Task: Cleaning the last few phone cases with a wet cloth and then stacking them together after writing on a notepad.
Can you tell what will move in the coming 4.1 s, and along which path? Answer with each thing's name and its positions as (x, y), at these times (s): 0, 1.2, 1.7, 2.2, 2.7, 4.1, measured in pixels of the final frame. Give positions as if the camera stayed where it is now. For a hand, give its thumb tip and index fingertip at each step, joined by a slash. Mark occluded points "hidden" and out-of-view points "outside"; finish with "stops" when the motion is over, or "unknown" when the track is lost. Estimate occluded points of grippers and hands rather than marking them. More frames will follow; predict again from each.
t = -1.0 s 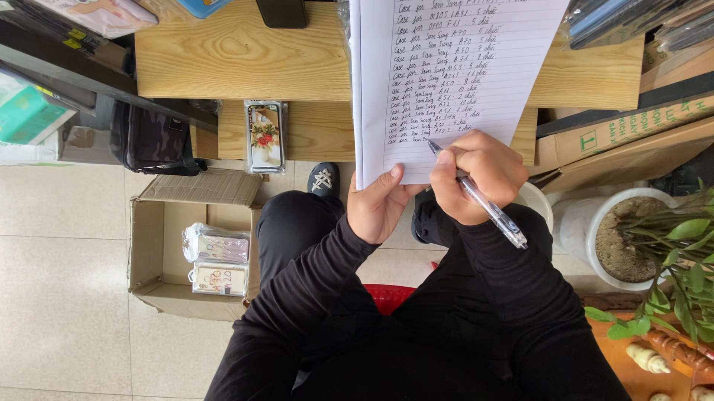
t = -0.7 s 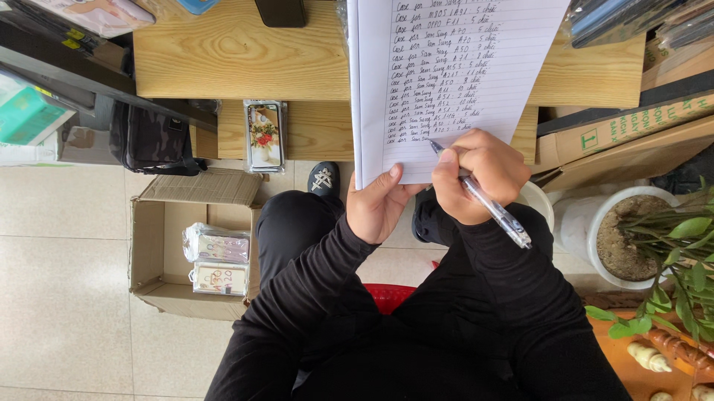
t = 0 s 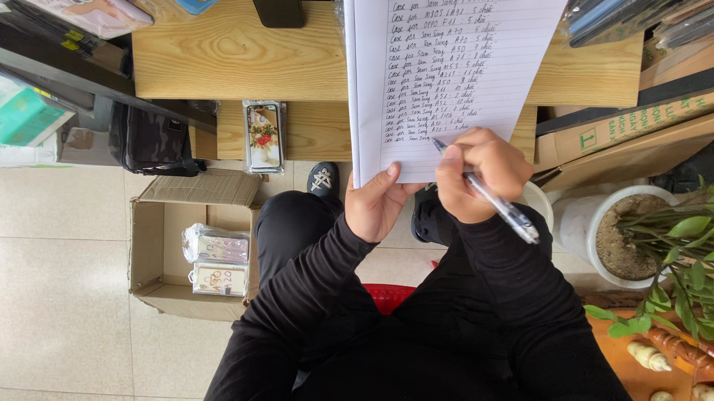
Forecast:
clear ballpoint pen: (488, 193) (498, 188) (500, 189) (511, 188) (508, 188) (515, 181)
right hand: (454, 143)/(462, 175) (460, 142)/(470, 170) (464, 141)/(472, 172) (474, 141)/(483, 174) (472, 141)/(479, 172) (481, 135)/(489, 169)

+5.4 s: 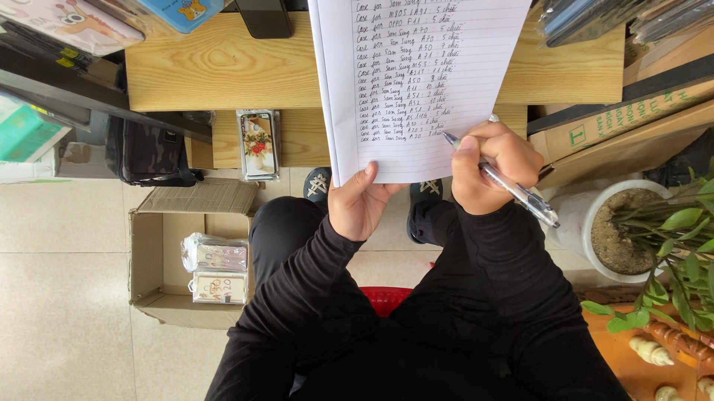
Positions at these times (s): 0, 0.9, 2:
white lined notepad: (411, 81) (409, 81) (497, 179)
clear ballpoint pen: (503, 180) (507, 183) (562, 243)
left hand: (370, 168)/(376, 134) (370, 167)/(375, 133) (448, 247)/(452, 225)
right hand: (468, 134)/(477, 169) (472, 137)/(479, 167) (520, 216)/(533, 201)

